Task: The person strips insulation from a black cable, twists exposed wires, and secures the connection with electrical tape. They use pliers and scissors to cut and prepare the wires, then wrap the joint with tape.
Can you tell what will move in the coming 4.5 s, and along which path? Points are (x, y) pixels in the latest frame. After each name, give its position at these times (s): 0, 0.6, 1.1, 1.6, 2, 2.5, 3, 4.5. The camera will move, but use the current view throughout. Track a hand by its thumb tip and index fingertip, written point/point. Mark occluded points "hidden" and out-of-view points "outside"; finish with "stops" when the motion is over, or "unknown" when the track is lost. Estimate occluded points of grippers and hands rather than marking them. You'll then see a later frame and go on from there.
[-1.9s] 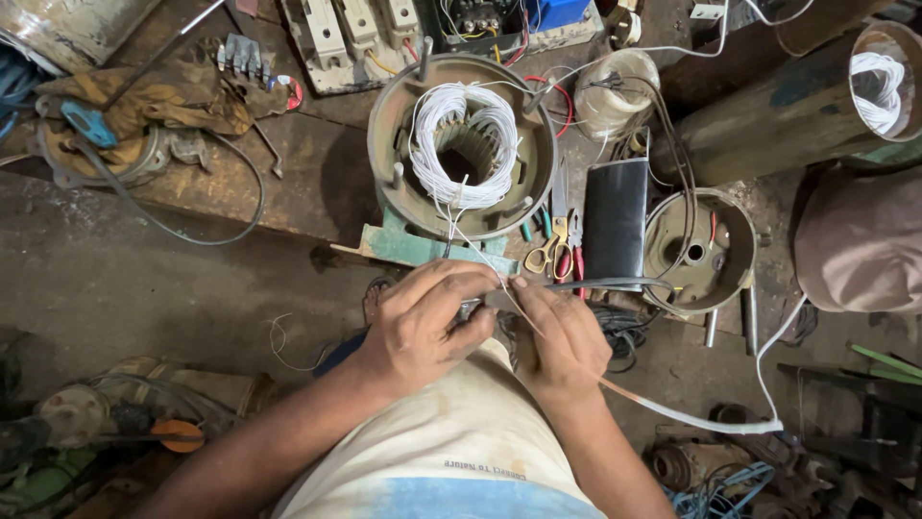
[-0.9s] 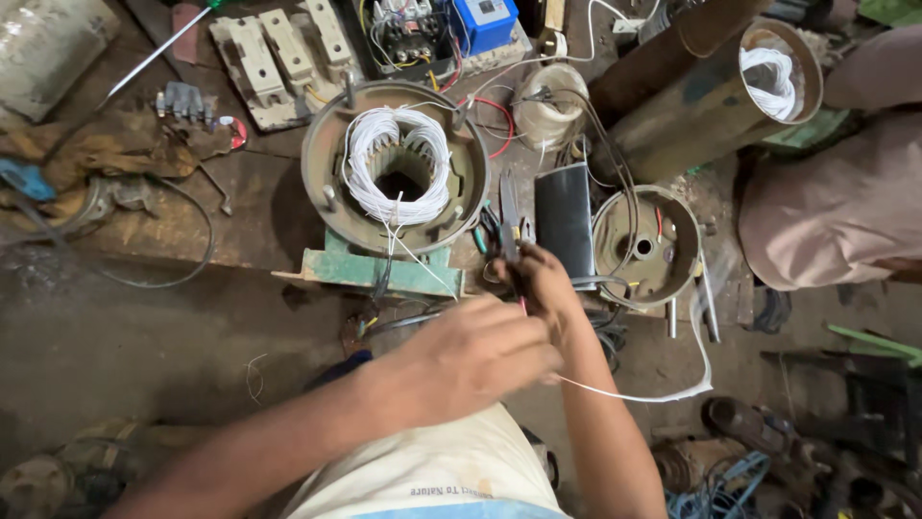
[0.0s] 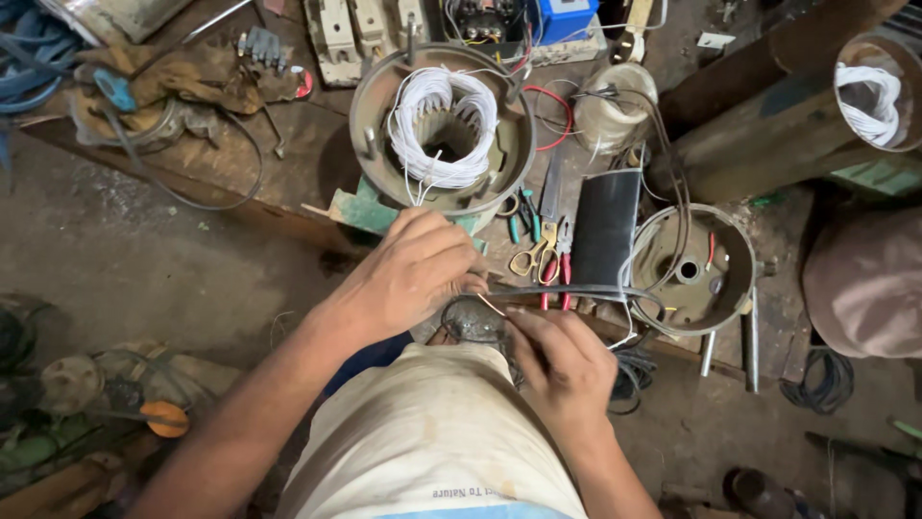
white lead wire with stripped copper section: (490, 304) (517, 340) (516, 337) (496, 311) (480, 306) (492, 322) (487, 314) (539, 362)
left hand: (482, 291)/(471, 270) (485, 334)/(504, 321) (475, 333)/(506, 312) (476, 319)/(482, 293) (473, 318)/(470, 292) (471, 320)/(466, 298) (478, 319)/(468, 296) (514, 353)/(526, 343)
right hand: (511, 329)/(519, 312) (533, 363)/(543, 354) (524, 361)/(537, 351) (502, 341)/(510, 316) (484, 331)/(496, 310) (513, 350)/(526, 333) (499, 330)/(508, 317) (662, 366)/(670, 368)

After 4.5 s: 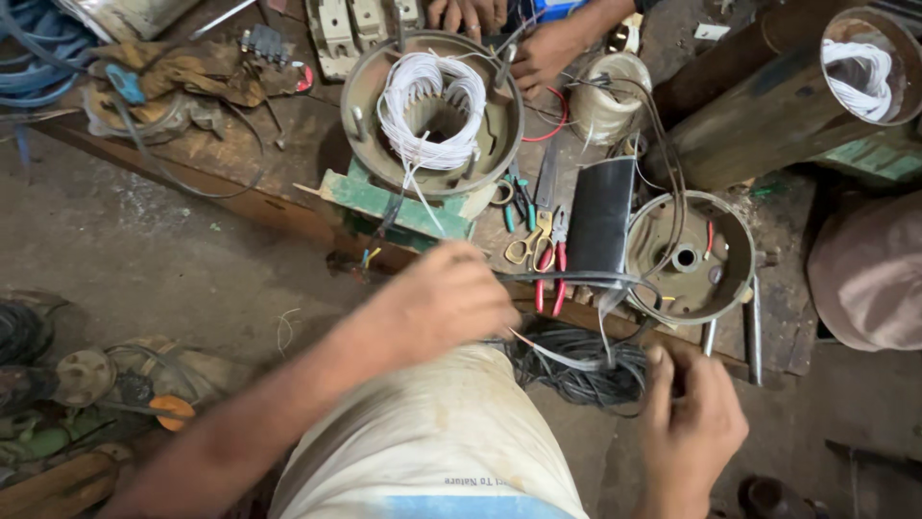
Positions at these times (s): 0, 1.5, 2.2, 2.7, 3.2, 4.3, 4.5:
white lead wire with stripped copper section: (521, 339) (403, 280) (377, 284) (400, 276) (383, 268) (386, 268) (390, 274)
black cable with coloured cores: (576, 275) (491, 277) (487, 275) (525, 268) (495, 273) (496, 271) (503, 272)
left hand: (496, 330)/(509, 320) (373, 267)/(376, 266) (379, 274)/(380, 263) (378, 273)/(379, 268) (380, 280)/(385, 270) (380, 275)/(384, 272) (376, 275)/(375, 276)
right hand: (654, 350)/(662, 352) (414, 311)/(415, 304) (373, 321)/(376, 309) (414, 279)/(426, 284) (402, 296)/(395, 289) (402, 293)/(411, 298) (406, 279)/(415, 280)

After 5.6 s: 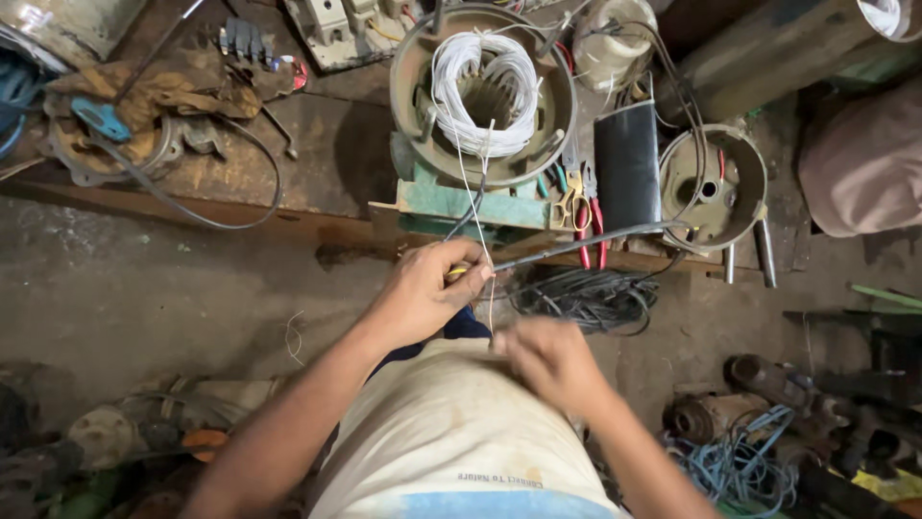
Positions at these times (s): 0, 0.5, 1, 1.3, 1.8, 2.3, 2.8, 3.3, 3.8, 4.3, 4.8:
white lead wire with stripped copper section: (493, 281) (492, 283) (493, 283) (500, 264) (497, 263) (506, 265) (491, 267) (469, 252) (472, 241) (503, 293) (522, 282)
black cable with coloured cores: (576, 245) (579, 244) (579, 242) (626, 232) (596, 239) (629, 231) (609, 235) (595, 241) (606, 243) (564, 244) (553, 245)
left hand: (488, 270)/(479, 269) (487, 269)/(480, 270) (491, 266)/(485, 265) (495, 267)/(491, 270) (497, 272)/(492, 270) (496, 268)/(490, 267) (493, 268)/(490, 264) (485, 248)/(477, 247) (507, 234)/(488, 231) (455, 295)/(449, 253) (404, 308)/(394, 282)
right hand: (500, 335)/(496, 332) (493, 344)/(497, 335) (496, 339)/(498, 330) (519, 244)/(524, 237) (535, 269)/(536, 261) (537, 243)/(541, 235) (513, 256)/(512, 263) (491, 293)/(509, 264) (489, 276)/(494, 264) (533, 313)/(559, 264) (631, 175)/(641, 168)

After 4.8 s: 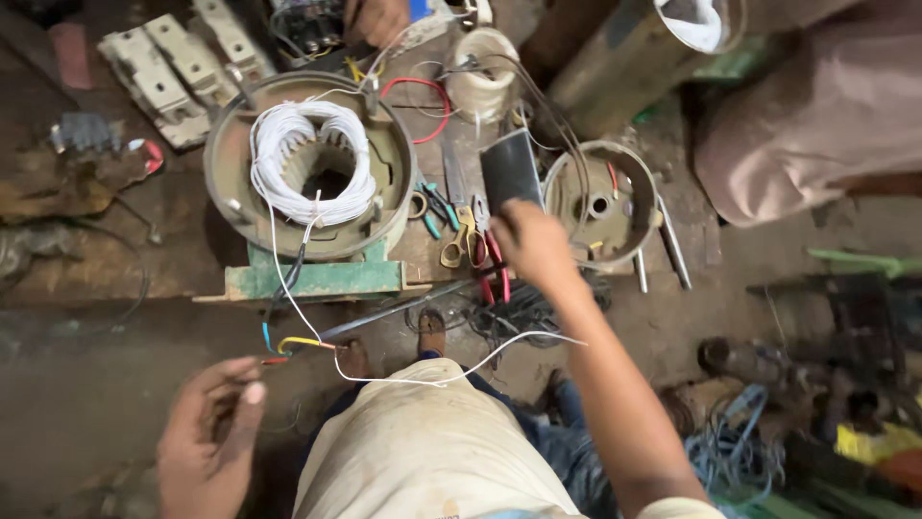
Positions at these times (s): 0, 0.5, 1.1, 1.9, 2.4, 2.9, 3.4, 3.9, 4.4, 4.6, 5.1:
white lead wire with stripped copper section: (343, 372) (343, 372) (343, 372) (343, 372) (343, 372) (343, 372) (339, 337) (353, 323) (363, 305) (355, 310) (371, 293)
black cable with coloured cores: (411, 303) (411, 303) (411, 303) (411, 303) (411, 303) (411, 303) (463, 280) (465, 278) (475, 275) (491, 267) (489, 269)
green-handled scissors: (432, 205) (431, 187) (495, 187) (265, 395) (314, 418) (311, 396) (321, 390) (321, 393) (324, 382) (328, 382) (324, 374)
red-handled pliers: (490, 257) (490, 257) (490, 257) (492, 252) (535, 305) (659, 235) (441, 313) (440, 313) (451, 324) (433, 324) (472, 308)
left hand: (257, 397)/(245, 370) (356, 377)/(340, 359) (512, 287)/(450, 221) (286, 416)/(284, 399) (329, 439)/(306, 451) (314, 418)/(294, 423) (316, 419)/(300, 419) (317, 423)/(308, 419) (322, 400)/(302, 404) (327, 405)/(305, 414) (328, 395)/(300, 408)
right hand: (486, 216)/(497, 207) (438, 183)/(446, 182) (514, 229)/(516, 224) (496, 263)/(496, 267) (535, 310)/(525, 309) (624, 251)/(631, 231) (467, 335)/(454, 309) (472, 328)/(458, 311) (467, 366)/(456, 314) (460, 360)/(437, 312) (495, 356)/(458, 302)

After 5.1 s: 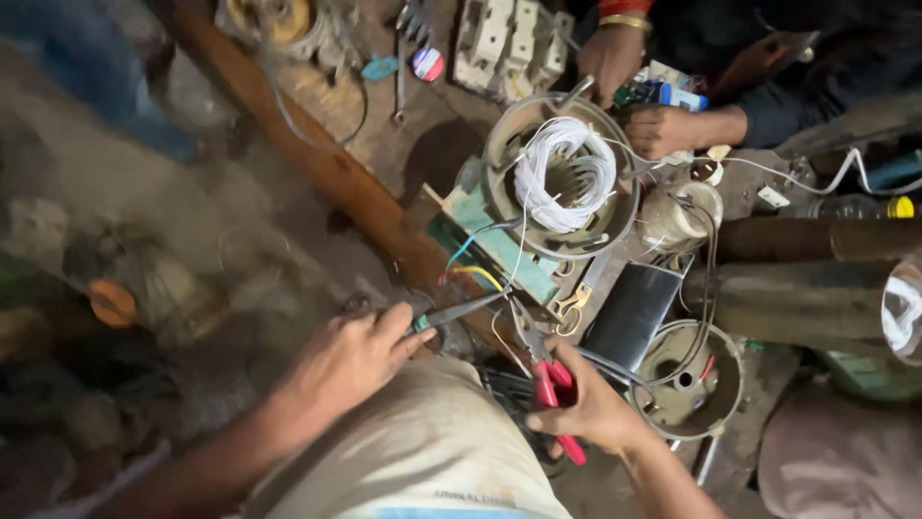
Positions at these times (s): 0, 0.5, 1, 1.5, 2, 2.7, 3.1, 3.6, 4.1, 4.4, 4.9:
white lead wire with stripped copper section: (507, 294) (503, 294) (501, 299) (500, 301) (508, 302) (509, 303) (505, 302) (501, 301) (507, 301) (503, 298) (485, 301)
black cable with coloured cores: (591, 355) (581, 353) (585, 355) (583, 354) (585, 354) (593, 358) (582, 352) (581, 355) (586, 355) (588, 357) (563, 346)
green-handled scissors: (431, 319) (425, 317) (424, 321) (423, 322) (437, 316) (436, 322) (436, 320) (434, 316) (441, 321) (436, 313) (381, 358)
red-handled pliers: (543, 369) (538, 372) (538, 369) (534, 356) (543, 377) (540, 347) (535, 355) (532, 378) (537, 351) (542, 371) (602, 408)
left hand: (429, 337)/(400, 327) (422, 327)/(393, 319) (421, 338)/(391, 330) (420, 338)/(395, 328) (433, 330)/(401, 323) (427, 339)/(396, 332) (427, 340)/(399, 330) (431, 335)/(398, 329) (432, 342)/(400, 334) (431, 332)/(403, 323) (380, 378)/(360, 363)
right hand: (537, 420)/(536, 355) (521, 422)/(511, 350) (531, 394)/(534, 386) (527, 385)/(554, 376) (512, 414)/(524, 354) (535, 383)/(546, 340) (528, 384)/(537, 354) (521, 379)/(512, 364) (532, 382)/(545, 342) (552, 377)/(509, 373) (603, 383)/(576, 384)

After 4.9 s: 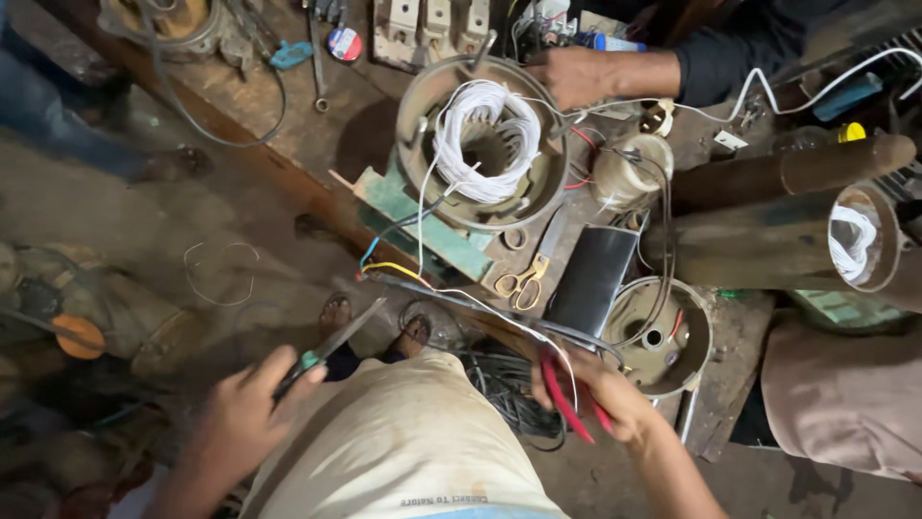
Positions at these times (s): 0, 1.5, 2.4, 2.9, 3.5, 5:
white lead wire with stripped copper section: (425, 281) (358, 259) (358, 250) (357, 250) (388, 245) (425, 226)
green-handled scissors: (318, 353) (439, 317) (356, 273) (357, 277) (365, 282) hidden
red-handled pliers: (562, 375) (547, 226) stops
left hand: (318, 374)/(298, 361) (349, 300)/(345, 282) (329, 297)/(328, 276) (329, 295)/(330, 277) (331, 296)/(332, 281) (403, 241)/(398, 223)
right hand: (561, 349)/(537, 353) (439, 351)/(440, 313) (376, 302)/(367, 266) (367, 300)/(365, 262) (339, 297)/(361, 290) (456, 238)/(431, 200)

